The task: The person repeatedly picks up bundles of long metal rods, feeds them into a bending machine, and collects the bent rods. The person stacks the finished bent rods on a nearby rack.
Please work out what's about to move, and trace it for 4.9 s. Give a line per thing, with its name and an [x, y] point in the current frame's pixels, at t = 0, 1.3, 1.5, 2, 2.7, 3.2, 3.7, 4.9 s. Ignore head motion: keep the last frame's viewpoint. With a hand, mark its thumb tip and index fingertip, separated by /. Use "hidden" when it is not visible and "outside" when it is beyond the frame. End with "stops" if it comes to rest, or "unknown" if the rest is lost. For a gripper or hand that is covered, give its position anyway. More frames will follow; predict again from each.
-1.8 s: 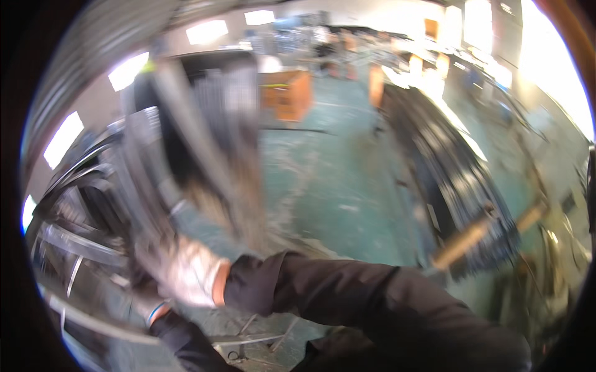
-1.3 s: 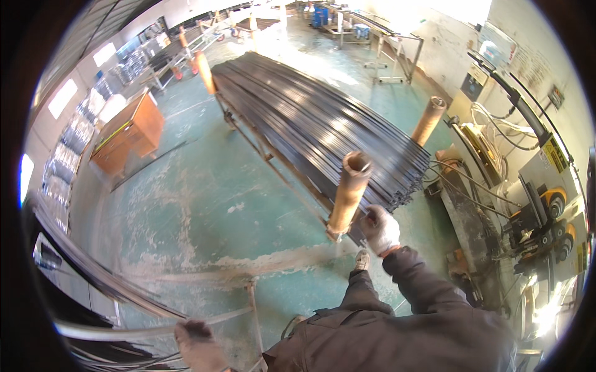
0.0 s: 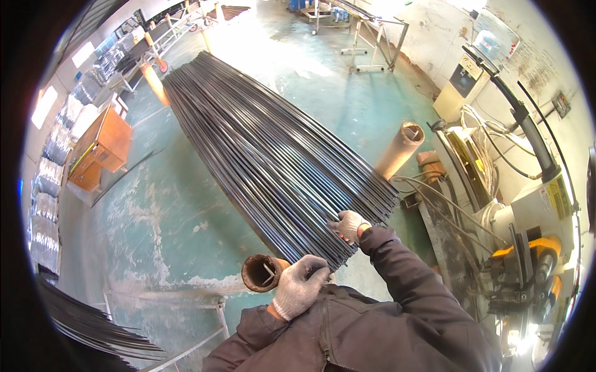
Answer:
bundle of metal rods: [293, 181] [453, 314] [483, 306] [510, 288] [517, 267] [516, 263] [517, 265] [500, 235]
left hand: [325, 272]/[325, 267] [467, 247]/[464, 238] [508, 265]/[506, 256] [492, 164]/[492, 164] [512, 194]/[512, 199] [501, 169]/[502, 173] [506, 178]/[506, 184] [445, 91]/[447, 94]
right hand: [326, 224]/[338, 232] [460, 364]/[463, 363] [476, 340]/[477, 336] [507, 334]/[507, 330] [522, 307]/[520, 304] [520, 307]/[515, 305] [520, 314]/[515, 308] [434, 322]/[434, 321]

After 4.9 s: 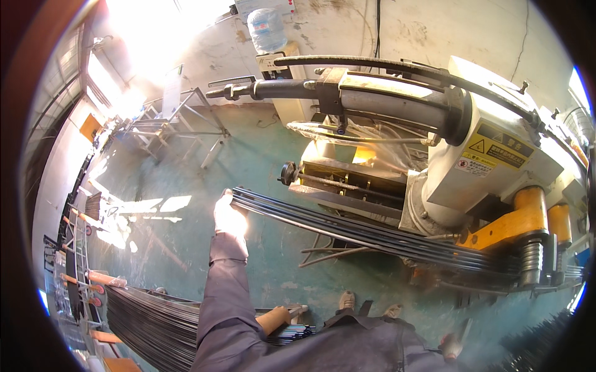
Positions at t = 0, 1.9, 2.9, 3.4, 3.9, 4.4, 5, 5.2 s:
bundle of metal rods: [438, 251] [457, 255] [532, 266] [545, 272] stops
left hand: [228, 190]/[236, 185] [363, 275]/[367, 268] [387, 174]/[362, 146] [583, 159]/[572, 130] unknown
right hand: [447, 334]/[447, 332] [464, 329]/[459, 333] [542, 264]/[536, 259] [541, 256]/[538, 250] [537, 258]/[537, 254] [536, 261]/[538, 253] stops

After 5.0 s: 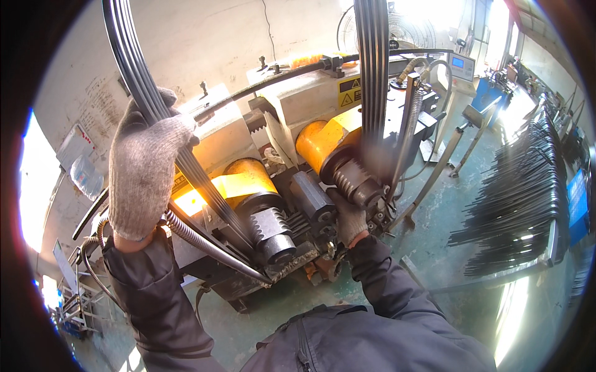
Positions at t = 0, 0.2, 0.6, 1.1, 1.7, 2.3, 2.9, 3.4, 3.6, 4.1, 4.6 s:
bundle of metal rods: [298, 228] [299, 227] [299, 229] [303, 230] [303, 225] [332, 293] outside hidden hidden hidden hidden
left hand: [183, 124]/[173, 100] [182, 122]/[173, 101] [168, 135]/[166, 114] [164, 151]/[164, 124] [164, 153]/[161, 126] [154, 317]/[126, 280] unknown
right hand: [332, 203]/[327, 192] [332, 203]/[327, 191] [329, 205]/[329, 198] [329, 210]/[326, 199] [325, 208]/[323, 204] [363, 243]/[357, 230] [317, 363]/[296, 339] unknown

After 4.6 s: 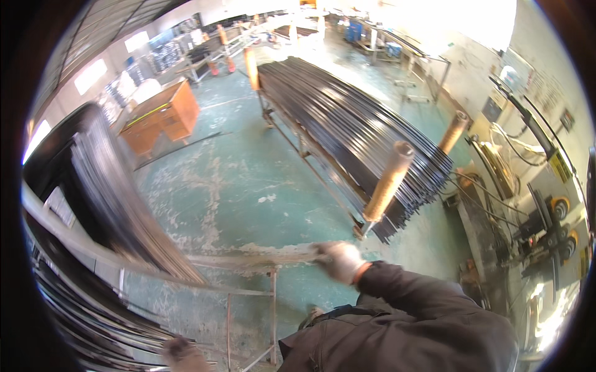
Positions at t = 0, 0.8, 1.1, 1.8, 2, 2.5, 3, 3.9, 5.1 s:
bundle of metal rods: hidden [384, 146] [384, 139] [387, 139] [396, 153] [417, 179] [507, 207] [542, 204] [537, 213]
left hand: [176, 343]/[171, 332] [407, 141]/[406, 136] [435, 159]/[435, 154] [421, 170]/[420, 171] [416, 172]/[414, 177] [429, 176]/[430, 176] [497, 138]/[496, 140] [510, 132]/[509, 137] [520, 157]/[522, 163]
right hand: [319, 265]/[314, 250] [405, 184]/[412, 180] [410, 178]/[413, 178] [421, 174]/[424, 182] [451, 208]/[453, 215] [476, 271]/[478, 270] [521, 289]/[520, 290] [553, 258]/[553, 255] [546, 259]/[544, 257]

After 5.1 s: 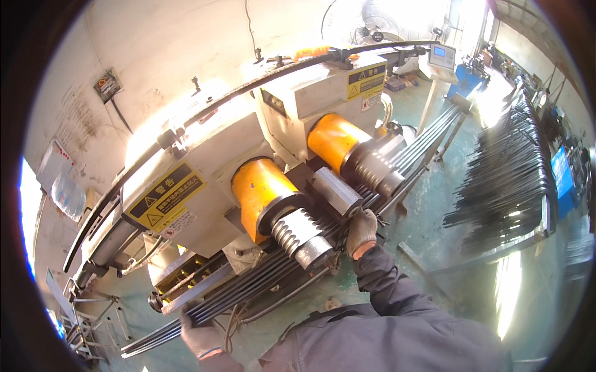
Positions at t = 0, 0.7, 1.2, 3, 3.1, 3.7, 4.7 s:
bundle of metal rods: [279, 260] [296, 254] [250, 284] [294, 264] [295, 263] [322, 225] [332, 225]
left hand: [180, 312]/[187, 303] [205, 307]/[212, 298] [139, 349]/[141, 341] [234, 330]/[229, 321] [234, 330]/[229, 320] [186, 328]/[188, 311] [102, 229]/[108, 221]
right hand: [353, 204]/[347, 209] [375, 215]/[375, 205] [360, 268]/[359, 273] [359, 270]/[361, 272] [360, 270]/[361, 274] [367, 201]/[356, 198] [350, 187]/[346, 184]

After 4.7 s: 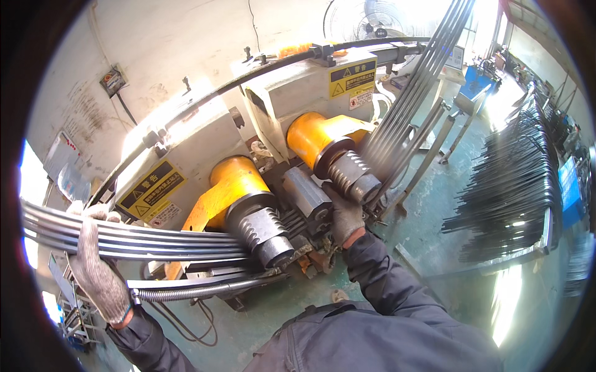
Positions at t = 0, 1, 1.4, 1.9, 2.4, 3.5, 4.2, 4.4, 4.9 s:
bundle of metal rods: [293, 226] [294, 228] [295, 228] [296, 228] [298, 231] [302, 228] [354, 357] outside outside
left hand: [90, 218]/[96, 211] [159, 129]/[154, 109] [158, 133]/[157, 120] [158, 100]/[150, 99] [135, 141]/[132, 116] [133, 146]/[131, 131] unknown
right hand: [328, 187]/[325, 184] [327, 198]/[322, 184] [330, 201]/[321, 188] [323, 194]/[321, 191] [326, 208]/[319, 195] [322, 203]/[318, 199] [359, 247]/[352, 241] [304, 285]/[292, 272] outside

